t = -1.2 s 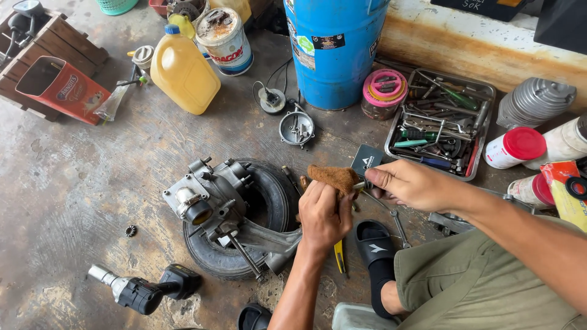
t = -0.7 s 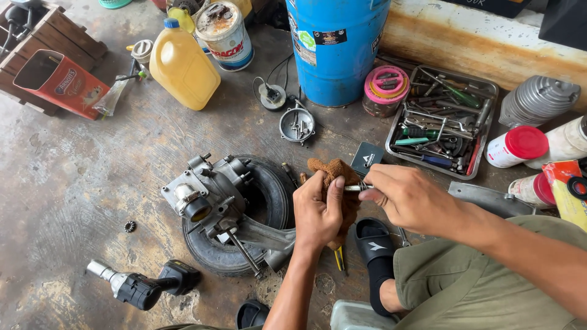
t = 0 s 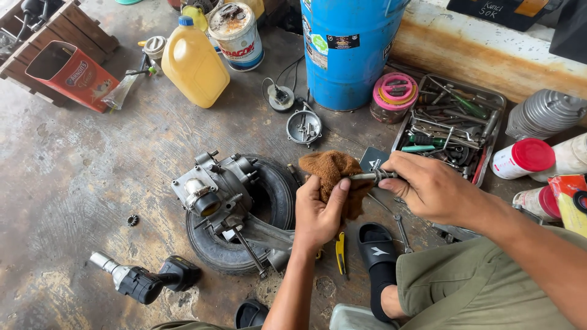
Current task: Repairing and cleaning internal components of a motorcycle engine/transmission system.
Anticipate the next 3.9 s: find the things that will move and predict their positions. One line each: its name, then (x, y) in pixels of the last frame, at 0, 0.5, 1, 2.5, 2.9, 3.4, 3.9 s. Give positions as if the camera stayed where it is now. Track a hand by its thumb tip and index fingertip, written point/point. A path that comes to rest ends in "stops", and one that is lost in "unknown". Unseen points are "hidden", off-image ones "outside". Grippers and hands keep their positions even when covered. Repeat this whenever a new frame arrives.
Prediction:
brown cleaning rag: (336, 174) (329, 174) (336, 170) (328, 178) (335, 179) (341, 181) (351, 173)
metal shaft with spring: (371, 176) (376, 175) (382, 174) (374, 181) (382, 180) (380, 184) (384, 179)
left hand: (360, 180)/(350, 197) (355, 180)/(340, 200) (357, 191)/(359, 201) (335, 189)/(338, 180) (355, 192)/(356, 182) (366, 193)/(365, 193) (362, 192)/(348, 202)
right hand: (386, 180)/(383, 175) (382, 184)/(374, 172) (392, 176)/(382, 172) (391, 186)/(382, 178) (394, 191)/(392, 178) (389, 187)/(381, 183) (391, 181)/(380, 180)

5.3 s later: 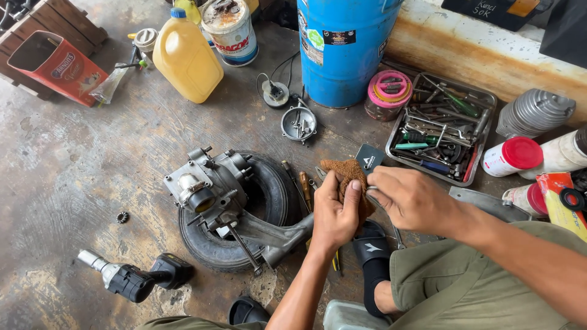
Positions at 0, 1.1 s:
brown cleaning rag: (348, 179) (392, 109)
metal shaft with spring: (370, 188) (466, 116)
left hand: (358, 182)/(354, 193) (402, 118)/(381, 103)
right hand: (373, 189)/(368, 190) (478, 129)/(481, 117)

